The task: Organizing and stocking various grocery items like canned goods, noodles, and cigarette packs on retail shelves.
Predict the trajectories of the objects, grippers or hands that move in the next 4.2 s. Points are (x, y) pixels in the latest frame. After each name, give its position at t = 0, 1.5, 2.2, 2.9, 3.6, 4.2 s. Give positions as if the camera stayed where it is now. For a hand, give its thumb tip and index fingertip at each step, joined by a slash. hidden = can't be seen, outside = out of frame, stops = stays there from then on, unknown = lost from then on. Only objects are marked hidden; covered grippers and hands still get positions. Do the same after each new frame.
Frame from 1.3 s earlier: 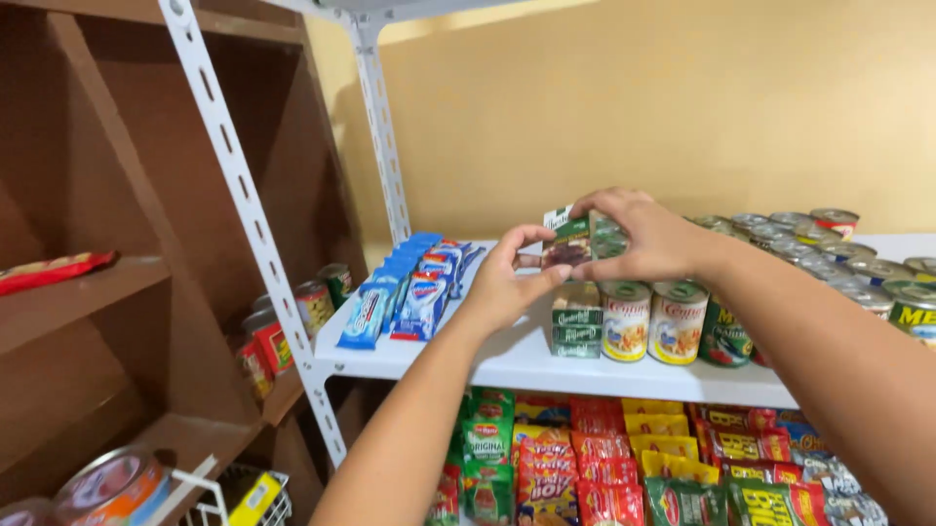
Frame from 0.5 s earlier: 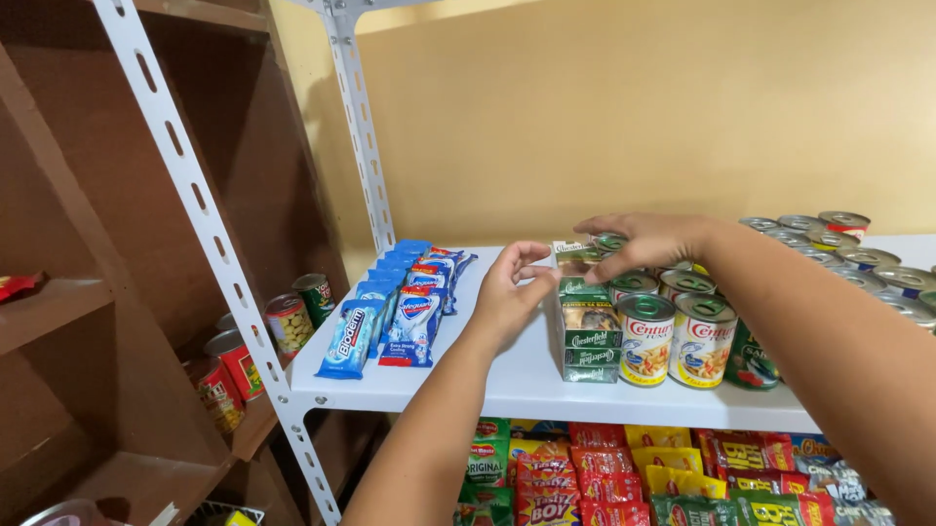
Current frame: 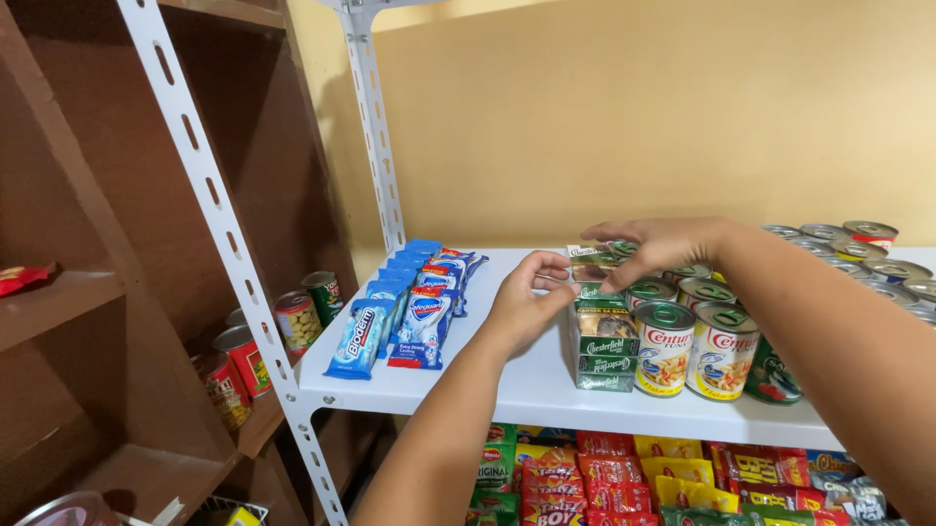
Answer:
left hand: (578, 292)/(569, 267) (539, 253)/(555, 260) (528, 296)/(524, 279) outside outside outside
right hand: (609, 294)/(585, 237) (607, 288)/(583, 233) (577, 304)/(563, 251) outside outside outside

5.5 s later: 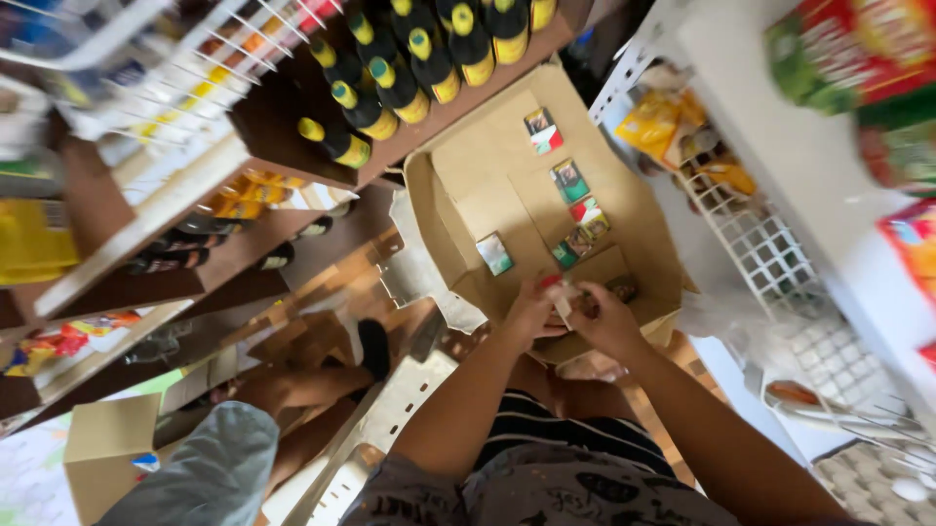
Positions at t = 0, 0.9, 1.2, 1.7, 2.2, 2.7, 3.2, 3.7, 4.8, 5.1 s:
red and white Marlboro pack: (563, 300) (837, 418) outside outside outside outside outside hidden hidden hidden
left hand: (559, 289)/(547, 277) (822, 326)/(829, 348) outside outside outside outside unknown
right hand: (571, 313)/(579, 286) outside outside outside outside outside unknown

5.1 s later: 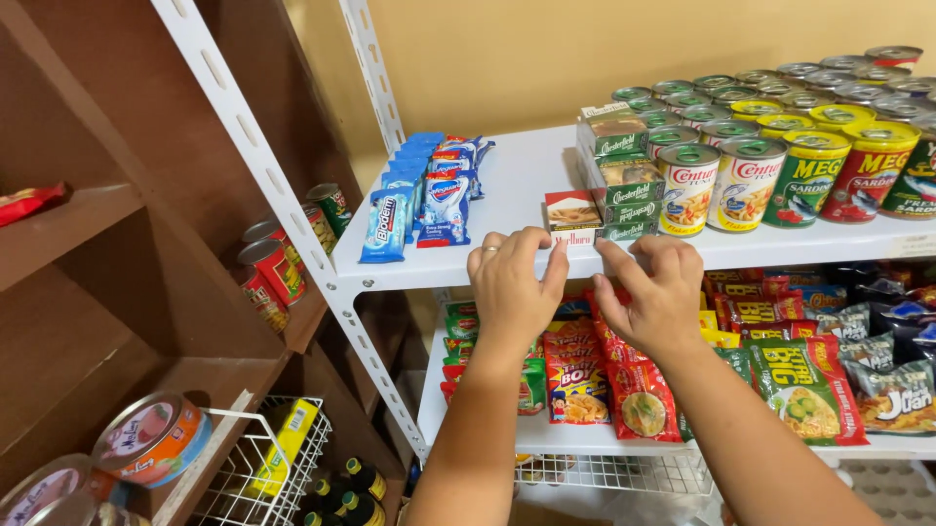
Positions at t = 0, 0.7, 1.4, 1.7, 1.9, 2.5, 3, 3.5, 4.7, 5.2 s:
left hand: (561, 247)/(547, 244) (559, 251)/(546, 248) (561, 250)/(542, 246) (562, 250)/(543, 247) (562, 249)/(544, 246) (559, 250)/(543, 247) (549, 288)/(540, 277) outside outside outside
right hand: (601, 276)/(602, 245) (595, 275)/(596, 243) (597, 273)/(602, 243) (598, 274)/(607, 241) (600, 275)/(618, 237) (613, 278)/(621, 248) (630, 314)/(632, 288) outside outside outside

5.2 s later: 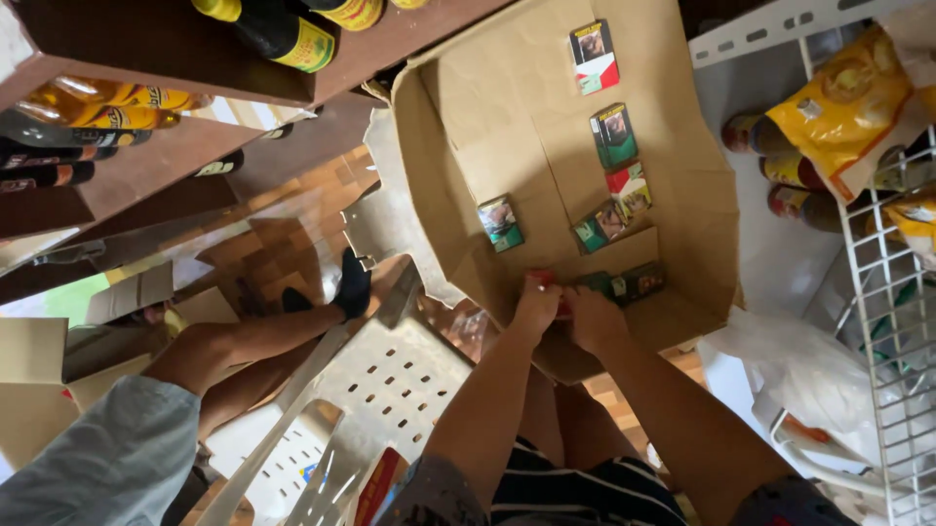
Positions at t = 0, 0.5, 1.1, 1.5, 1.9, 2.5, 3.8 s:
red and white Marlboro pack: (562, 304) (588, 326) (895, 514) outside outside outside hidden
left hand: (557, 285)/(553, 281) (561, 320)/(555, 314) (866, 462)/(873, 393) outside outside outside unknown
right hand: (573, 325)/(568, 302) (588, 331)/(592, 306) outside outside outside unknown

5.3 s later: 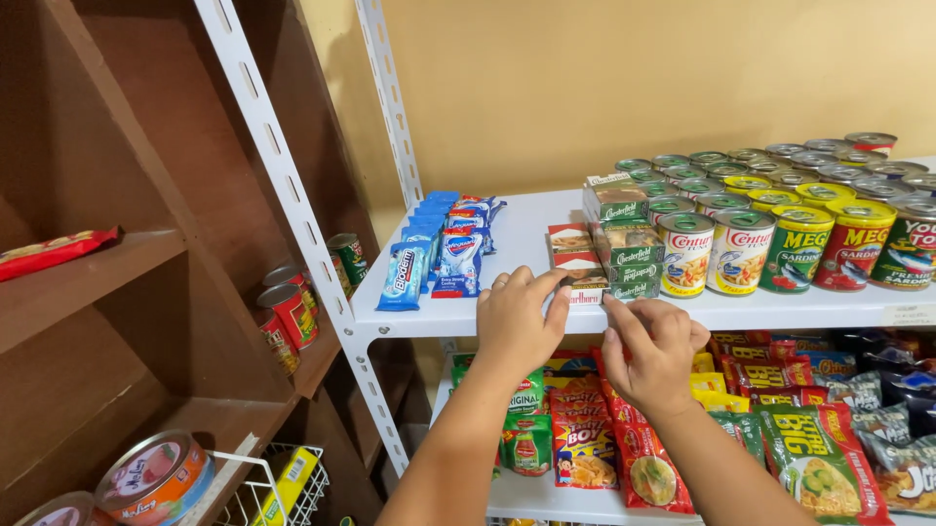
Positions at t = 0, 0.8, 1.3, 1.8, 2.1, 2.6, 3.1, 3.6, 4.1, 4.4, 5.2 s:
left hand: (567, 293)/(565, 274) (575, 297)/(559, 266) (574, 299)/(560, 267) (573, 296)/(560, 264) (574, 296)/(554, 254) (574, 291)/(550, 252) (556, 354)/(546, 316) outside outside outside outside
right hand: (610, 330)/(609, 301) (606, 327)/(602, 303) (608, 327)/(604, 301) (606, 326)/(607, 296) (607, 325)/(606, 297) (606, 326)/(615, 296) (612, 360)/(627, 325) outside outside outside outside

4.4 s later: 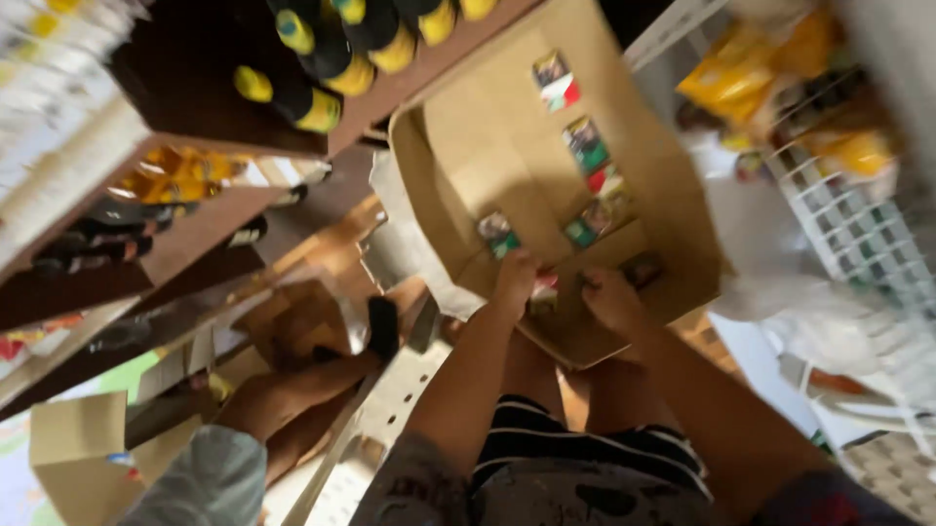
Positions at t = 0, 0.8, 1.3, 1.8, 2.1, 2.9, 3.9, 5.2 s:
red and white Marlboro pack: (544, 289) (583, 236) (709, 263) (867, 327) outside outside hidden hidden
left hand: (543, 260)/(543, 256) (555, 224)/(559, 218) (743, 274)/(753, 247) outside outside unknown
right hand: (584, 290)/(583, 275) (598, 257)/(605, 226) (801, 291)/(772, 261) outside outside unknown

